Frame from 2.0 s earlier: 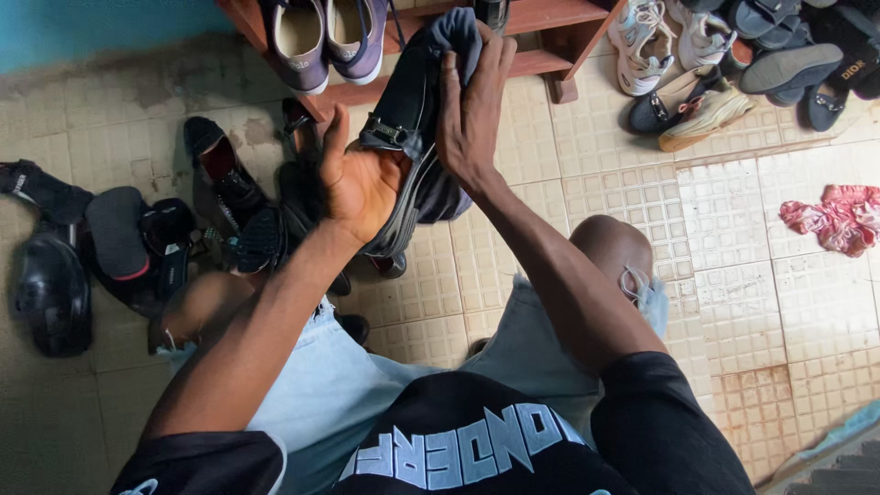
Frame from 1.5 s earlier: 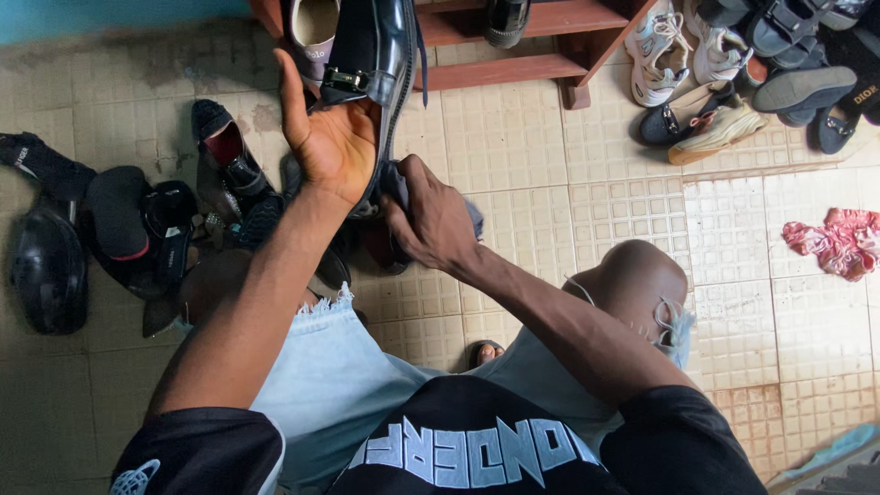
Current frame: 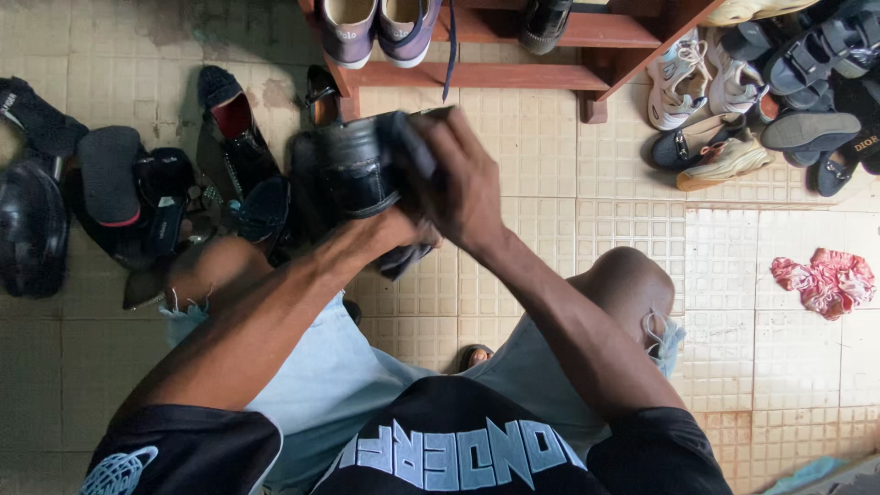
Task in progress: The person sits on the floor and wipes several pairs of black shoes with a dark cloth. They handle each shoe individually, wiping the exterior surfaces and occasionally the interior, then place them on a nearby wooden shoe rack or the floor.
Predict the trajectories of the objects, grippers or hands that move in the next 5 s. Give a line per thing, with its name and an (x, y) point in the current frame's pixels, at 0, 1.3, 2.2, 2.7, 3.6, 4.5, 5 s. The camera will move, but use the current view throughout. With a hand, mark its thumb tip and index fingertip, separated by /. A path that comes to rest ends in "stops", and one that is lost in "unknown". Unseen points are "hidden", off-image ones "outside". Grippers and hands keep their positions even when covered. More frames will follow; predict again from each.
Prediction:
smooth black leather loafer with buckle: (351, 165) (418, 136) (439, 80) (440, 81) (456, 90) (466, 137) (437, 114)
dark blue-grey cloth: (413, 158) (522, 115) (465, 138) (441, 168) (479, 220) (510, 150) (456, 179)
left hand: (439, 226)/(434, 179) (481, 174)/(463, 107) (334, 67)/(451, 53) (334, 54)/(453, 59) (453, 125)/(446, 130) (448, 151)/(450, 157) (411, 117)/(428, 127)
right hand: (405, 162)/(411, 119) (535, 63)/(545, 56) (438, 134)/(448, 97) (432, 140)/(440, 101) (472, 135)/(476, 127) (538, 70)/(530, 62) (437, 133)/(447, 108)

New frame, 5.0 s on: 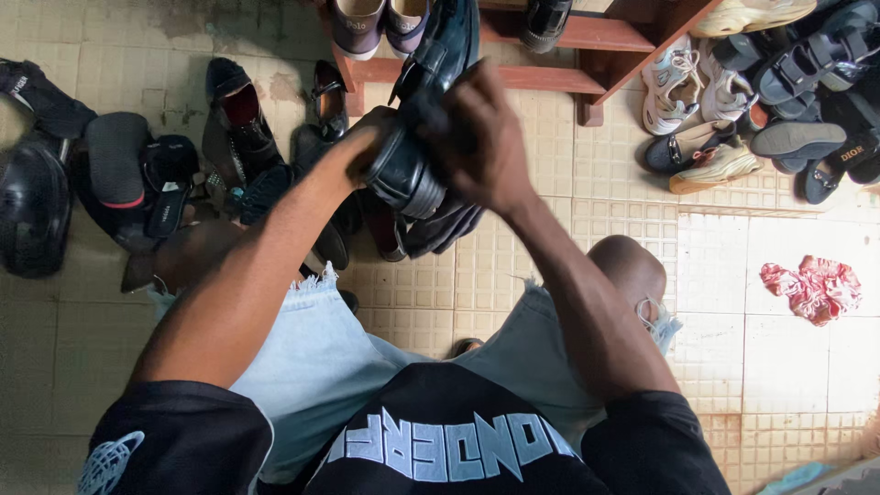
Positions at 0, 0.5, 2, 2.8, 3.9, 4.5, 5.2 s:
smooth black leather loafer with buckle: (426, 110) (402, 94) (415, 87) (410, 73) (419, 81) (406, 76) (471, 93)
dark blue-grey cloth: (447, 172) (435, 154) (449, 204) (433, 162) (417, 189) (437, 186) (477, 224)
left hand: (400, 113)/(417, 123) (403, 117)/(415, 125) (400, 77)/(432, 84) (360, 35)/(400, 36) (374, 48)/(427, 80) (357, 37)/(422, 55) (448, 103)/(460, 94)
right hand: (428, 125)/(438, 100) (403, 159)/(424, 141) (462, 96)/(473, 99) (414, 151)/(433, 119) (405, 191)/(420, 160) (442, 175)/(445, 142) (527, 93)/(496, 99)

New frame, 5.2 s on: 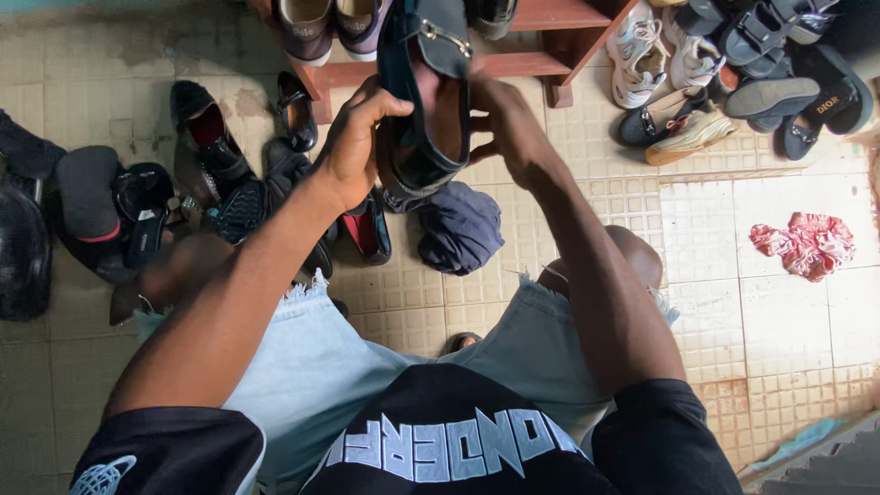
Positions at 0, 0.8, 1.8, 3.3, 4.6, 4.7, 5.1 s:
smooth black leather loafer with buckle: (424, 89) (439, 61) outside outside (376, 51) stops
dark blue-grey cloth: (458, 227) (458, 227) (458, 227) (458, 227) (458, 227) (458, 227) (402, 212)
matching black leather loafer: (492, 18) (492, 18) outside outside (411, 56) stops
left hand: (398, 101)/(412, 92) (433, 113)/(439, 122) (429, 19)/(431, 32) (432, 9)/outside (342, 128)/(335, 132) (345, 143)/(340, 146) (358, 201)/(351, 194)
right hand: (480, 83)/(454, 93) (467, 70)/(470, 69) (486, 18)/outside (470, 33)/outside (404, 206)/(417, 179) (392, 205)/(401, 176) (383, 226)/(379, 195)

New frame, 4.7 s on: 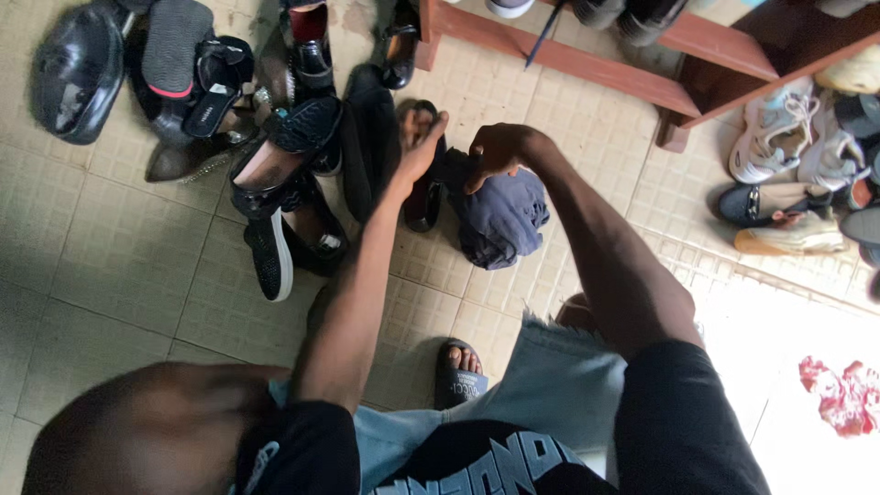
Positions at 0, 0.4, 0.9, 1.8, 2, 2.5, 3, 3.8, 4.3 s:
dark blue-grey cloth: (498, 217) (464, 204) (455, 206) (516, 187) (515, 188) (520, 186) (521, 185) (568, 152) (551, 156)
fuzzy-topped black loafer with silver buckle: (424, 176) (424, 176) (424, 179) (424, 182) (425, 182) (437, 180) (440, 179) (426, 139) (458, 124)
left hand: (443, 119)/(436, 120) (440, 179)/(434, 170) (431, 156)/(417, 163) (439, 197)/(431, 193) (431, 188)/(429, 181) (431, 187)/(434, 177) (437, 178)/(440, 170) (372, 186)/(417, 156) (370, 191)/(430, 134)
right hand: (468, 195)/(483, 171) (460, 211)/(462, 181) (443, 235)/(438, 197) (499, 179)/(506, 172) (495, 192)/(504, 184) (492, 172)/(503, 181) (488, 160)/(497, 165) (605, 91)/(599, 73) (587, 84)/(640, 41)

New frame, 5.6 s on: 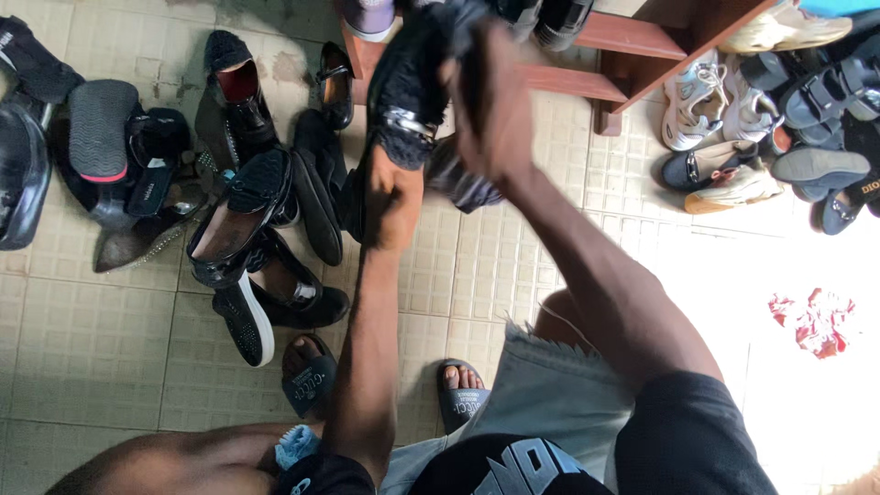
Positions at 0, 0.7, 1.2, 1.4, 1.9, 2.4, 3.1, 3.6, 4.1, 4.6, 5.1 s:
dark blue-grey cloth: (465, 151) (423, 100) (443, 160) (420, 109) (475, 142) (488, 146) (474, 168) (500, 180) (499, 174) (484, 128) (470, 155)
fuzzy-topped black loafer with silver buckle: (410, 96) (367, 90) (405, 95) (388, 83) (450, 56) (420, 117) (388, 141) (403, 143) (421, 131) (473, 109) (501, 131)
left hand: (393, 179)/(399, 127) (293, 149)/(358, 91) (315, 136)/(397, 95) (312, 140)/(386, 87) (411, 43)/(465, 24) (491, 159)/(442, 99) (462, 227)/(452, 129) (470, 243)/(448, 124) (474, 219)/(456, 125) (421, 73)/(491, 90) (432, 78)/(479, 97)
right hand: (448, 70)/(469, 30) (421, 106)/(428, 67) (449, 40)/(470, 13) (409, 107)/(417, 75) (487, 28)/outside (520, 68)/(532, 45) (469, 141)/(472, 121) (538, 105)/(548, 78) (533, 97)/(539, 75) (483, 131)/(490, 110) (456, 187)/(468, 161)

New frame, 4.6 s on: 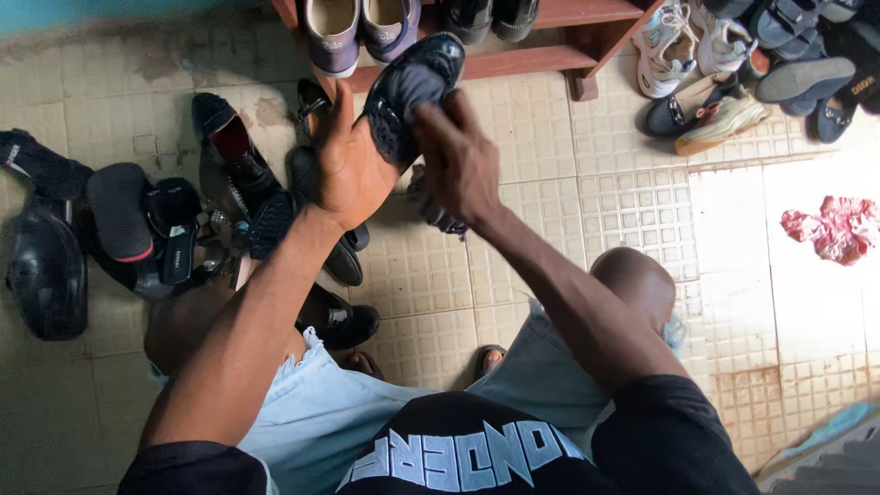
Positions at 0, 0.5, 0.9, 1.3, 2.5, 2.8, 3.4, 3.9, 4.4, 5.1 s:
dark blue-grey cloth: (424, 117) (421, 146) (496, 162) (553, 170) (514, 159) (470, 131) (404, 176) (406, 108) (381, 182) (466, 119)
fuzzy-topped black loafer with silver buckle: (401, 103) (448, 113) (513, 137) (529, 189) (480, 154) (427, 137) (347, 100) (349, 87) (302, 57) (376, 141)
left hand: (332, 87)/(418, 77) (357, 84)/(419, 85) (434, 109)/(520, 134) (482, 149)/(550, 174) (437, 142)/(481, 132) (374, 122)/(423, 107) (265, 109)/(327, 70) (280, 98)/(340, 57) (180, 73)/(274, 10) (463, 208)/(414, 116)
right hand: (424, 120)/(423, 97) (418, 181)/(421, 153) (487, 182)/(494, 159) (546, 182)/(561, 160) (520, 160)/(530, 134) (470, 116)/(480, 91) (402, 152)/(411, 130) (400, 110)/(408, 76) (376, 169)/(378, 144) (467, 58)/(469, 34)

